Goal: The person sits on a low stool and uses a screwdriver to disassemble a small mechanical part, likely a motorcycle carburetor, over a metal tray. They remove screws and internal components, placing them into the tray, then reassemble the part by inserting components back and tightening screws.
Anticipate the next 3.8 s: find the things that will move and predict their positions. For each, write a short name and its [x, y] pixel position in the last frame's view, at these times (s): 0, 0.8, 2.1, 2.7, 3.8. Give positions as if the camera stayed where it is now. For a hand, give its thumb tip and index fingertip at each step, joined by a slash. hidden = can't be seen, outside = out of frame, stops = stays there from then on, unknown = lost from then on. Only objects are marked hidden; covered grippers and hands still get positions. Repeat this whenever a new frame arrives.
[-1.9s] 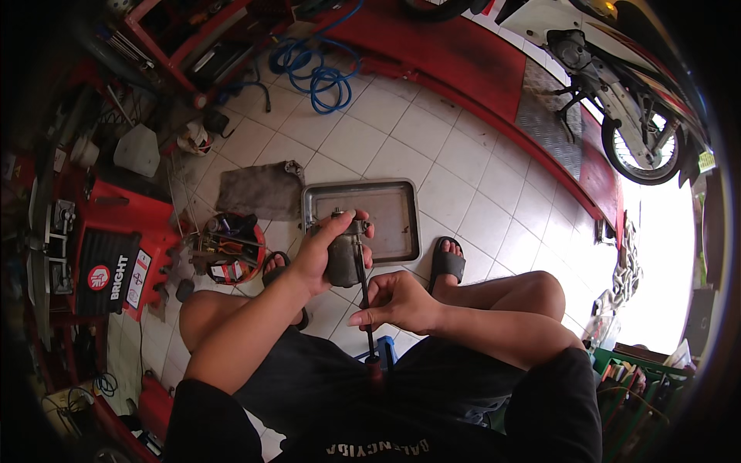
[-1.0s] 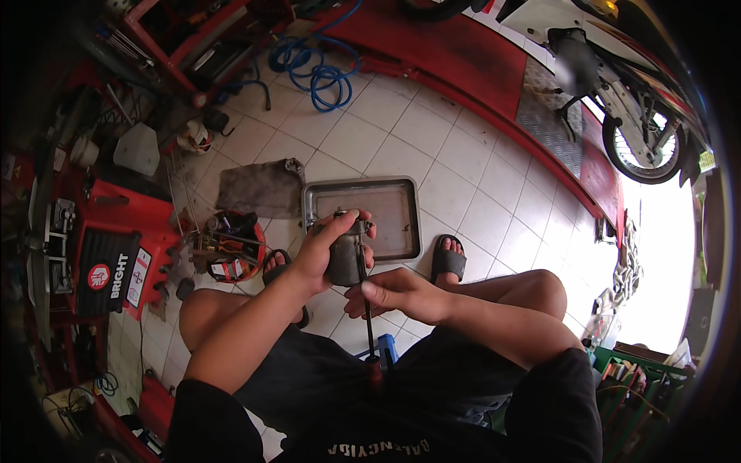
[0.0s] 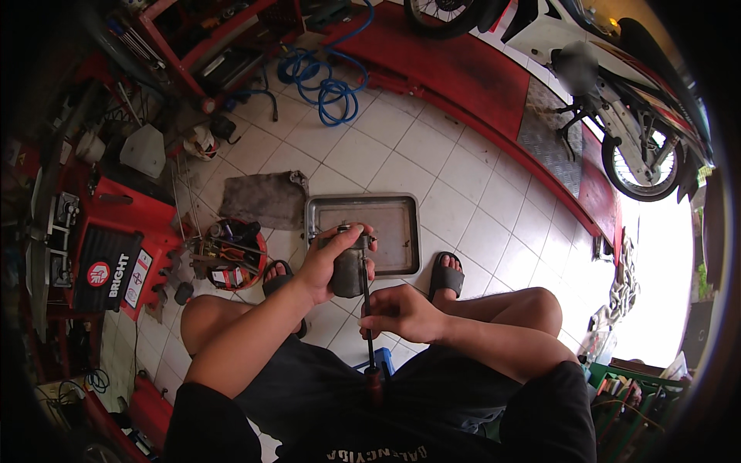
long screwdriver with red handle: [368, 324] [375, 320] [414, 286] [414, 283] [419, 290]
cylindrical metal motor housing: [347, 270] [345, 249] [309, 228] [316, 232] [318, 236]
metal motor end cap: [352, 236] [348, 216] [310, 196] [318, 200] [322, 202]
left hand: [353, 227]/[369, 232] [337, 205]/[354, 211] [296, 183]/[314, 191] [306, 187]/[321, 196] [312, 189]/[327, 198]
right hand: [363, 322]/[363, 323] [369, 303]/[367, 310] [408, 269]/[409, 264] [406, 265]/[406, 254] [410, 255]/[413, 249]

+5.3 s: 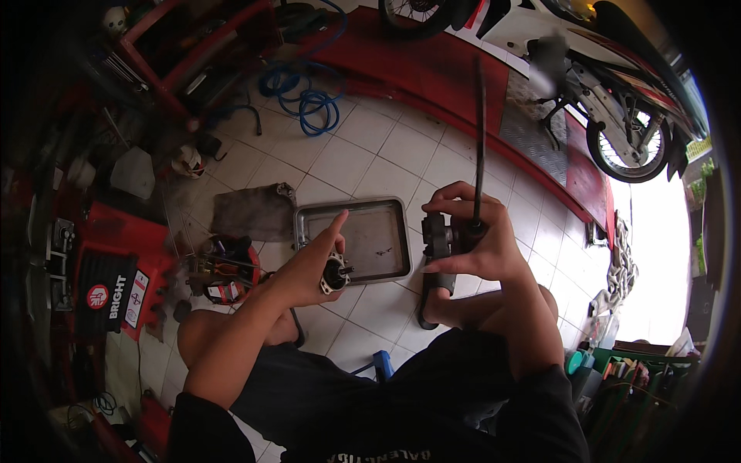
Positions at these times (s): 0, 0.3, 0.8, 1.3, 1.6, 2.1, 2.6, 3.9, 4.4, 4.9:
long screwdriver with red handle: [479, 174] [436, 201] [392, 257] [388, 243] [385, 249] [387, 249] [386, 245] [346, 200] [336, 205] [584, 151]
cylindrical metal motor housing: [333, 274] [342, 282] [329, 281] [304, 254] [306, 257] [307, 259] [311, 257] [336, 254] [338, 255] [263, 233]
metal motor end cap: [437, 235] [413, 234] [382, 258] [377, 254] [370, 256] [373, 259] [374, 260] hidden hidden [376, 261]
motor armature with shaft: [344, 271] [344, 281] [322, 244] [291, 224] [292, 226] [293, 229] [300, 227] [342, 251] [346, 253] [454, 183]
left hand: [344, 290]/[346, 212] [362, 299]/[360, 224] [347, 260]/[350, 237] [314, 223]/[314, 221] [316, 225]/[316, 223] [318, 228]/[315, 224] [324, 232]/[318, 218] [350, 257]/[345, 209] [347, 254]/[347, 214] [285, 233]/[269, 201]
right hand: [434, 270]/[427, 211] [435, 235]/[401, 227] [372, 254]/[378, 257] [372, 250]/[375, 254] [372, 246]/[373, 254] [371, 252]/[378, 261] [375, 258]/[379, 255] [350, 253]/[369, 260] [359, 254]/[374, 262] [510, 189]/[494, 201]

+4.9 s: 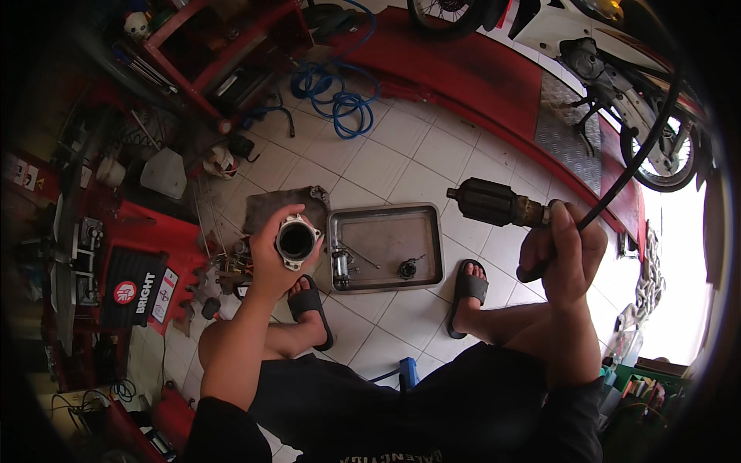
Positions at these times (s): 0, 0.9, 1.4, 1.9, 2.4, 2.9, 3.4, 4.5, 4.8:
long screwdriver with red handle: [625, 177] [448, 181] [423, 220] [440, 217] [441, 232] [443, 217] [490, 205] [413, 236] [399, 263]
cylindrical metal motor housing: [296, 241] [324, 271] [385, 264] [386, 252] [407, 229] [408, 235] stops
metal motor end cap: [408, 269] [408, 269] [408, 269] [408, 269] [408, 269] [408, 269] [408, 269] [320, 240] [288, 223]
motor armature with shaft: [496, 204] [435, 218] [432, 252] [427, 230] [423, 232] [430, 236] stops
left hand: [320, 242]/[305, 209] [326, 260]/[313, 208] [368, 266]/[364, 216] [390, 261]/[366, 244] [413, 240]/[391, 229] [403, 238]/[395, 233] [402, 251]/[390, 245] [296, 221]/[334, 209] [258, 221]/[302, 197]
right hand: [551, 213]/[533, 223] [446, 208]/[453, 226] [434, 242]/[439, 246] [433, 228]/[432, 239] [430, 241]/[430, 256] [445, 243]/[447, 240] [502, 239]/[508, 236] [466, 278]/[452, 248] [459, 296]/[449, 273]

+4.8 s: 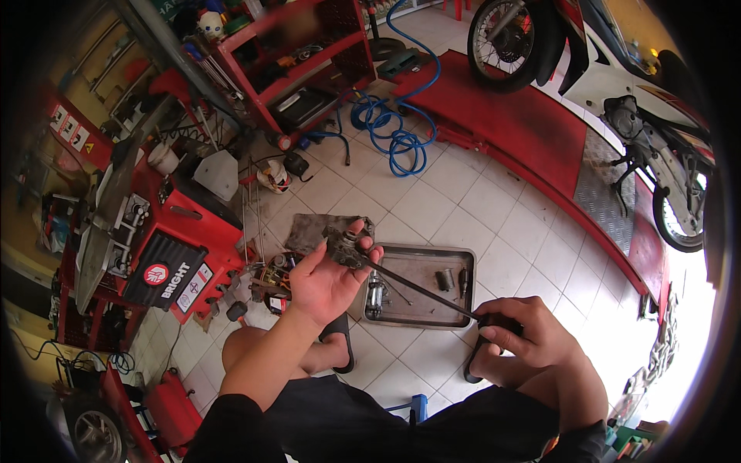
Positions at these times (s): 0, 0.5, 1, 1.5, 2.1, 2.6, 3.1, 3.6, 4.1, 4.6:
long screwdriver with red handle: [440, 299] [427, 305] [432, 304] [429, 320] [428, 303] [436, 355] [409, 375] [406, 380] stops
metal motor end cap: [347, 247] [331, 241] [335, 240] [333, 239] [341, 244] [381, 260] [406, 280] stops
left hand: [319, 240]/[361, 226] [304, 235]/[350, 216] [310, 235]/[353, 214] [319, 243]/[341, 211] [335, 242]/[348, 223] [378, 248]/[391, 243] [408, 273]/[416, 271] [411, 272]/[420, 275] stops
right hand: [488, 334]/[481, 313] [478, 339]/[473, 320] [480, 338]/[475, 319] [462, 338]/[446, 351] [458, 328]/[460, 324] [431, 366]/[429, 358] [409, 382]/[394, 374] [399, 380]/[398, 377] stops

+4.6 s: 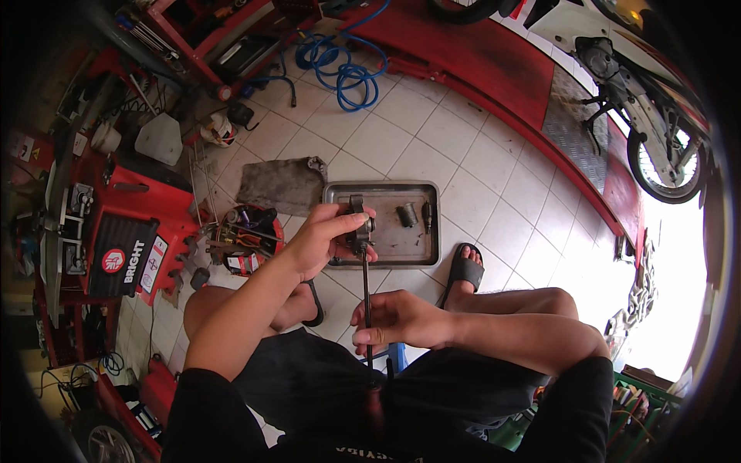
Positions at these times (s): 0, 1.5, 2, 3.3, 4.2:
long screwdriver with red handle: [368, 336] [437, 237] [430, 234] [454, 223] [495, 385]
metal motor end cap: [359, 225] [364, 222] [363, 219] [297, 191] [257, 186]
left hand: [358, 214]/[373, 216] [347, 202]/[362, 212] [348, 203]/[362, 210] [273, 180]/[301, 182] [257, 179]/[278, 172]
right hand: [362, 338]/[357, 331] [381, 242]/[393, 232] [386, 239]/[394, 231] [426, 233]/[434, 233] [502, 359]/[499, 366]

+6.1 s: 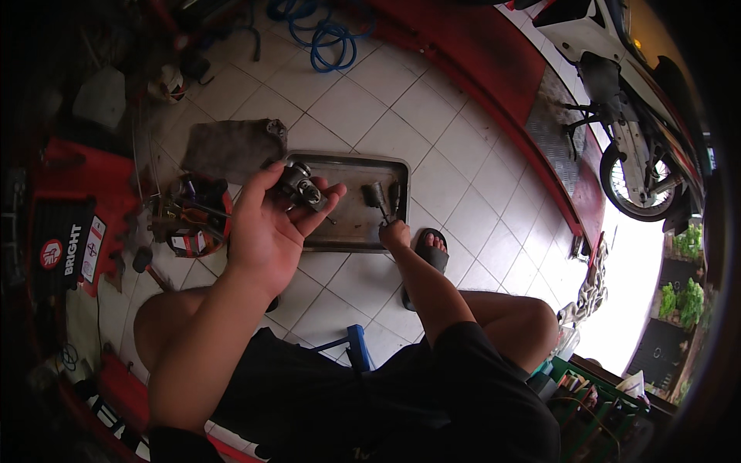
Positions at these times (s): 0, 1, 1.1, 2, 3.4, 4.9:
long screwdriver with red handle: [386, 214] [385, 227] [382, 220] [461, 210] [390, 307] [390, 310]
metal motor end cap: [300, 185] [294, 184] [296, 182] [289, 171] [322, 196] [324, 197]
left hand: [274, 163]/[300, 177] [266, 161]/[289, 171] [268, 159]/[292, 170] [265, 146]/[314, 155] [325, 192]/[336, 175] [326, 197]/[335, 172]
right hand: [382, 227]/[389, 228] [379, 226]/[378, 221] [378, 225]/[375, 217] [439, 205]/[432, 217] [393, 312]/[368, 323] [391, 313]/[369, 324]

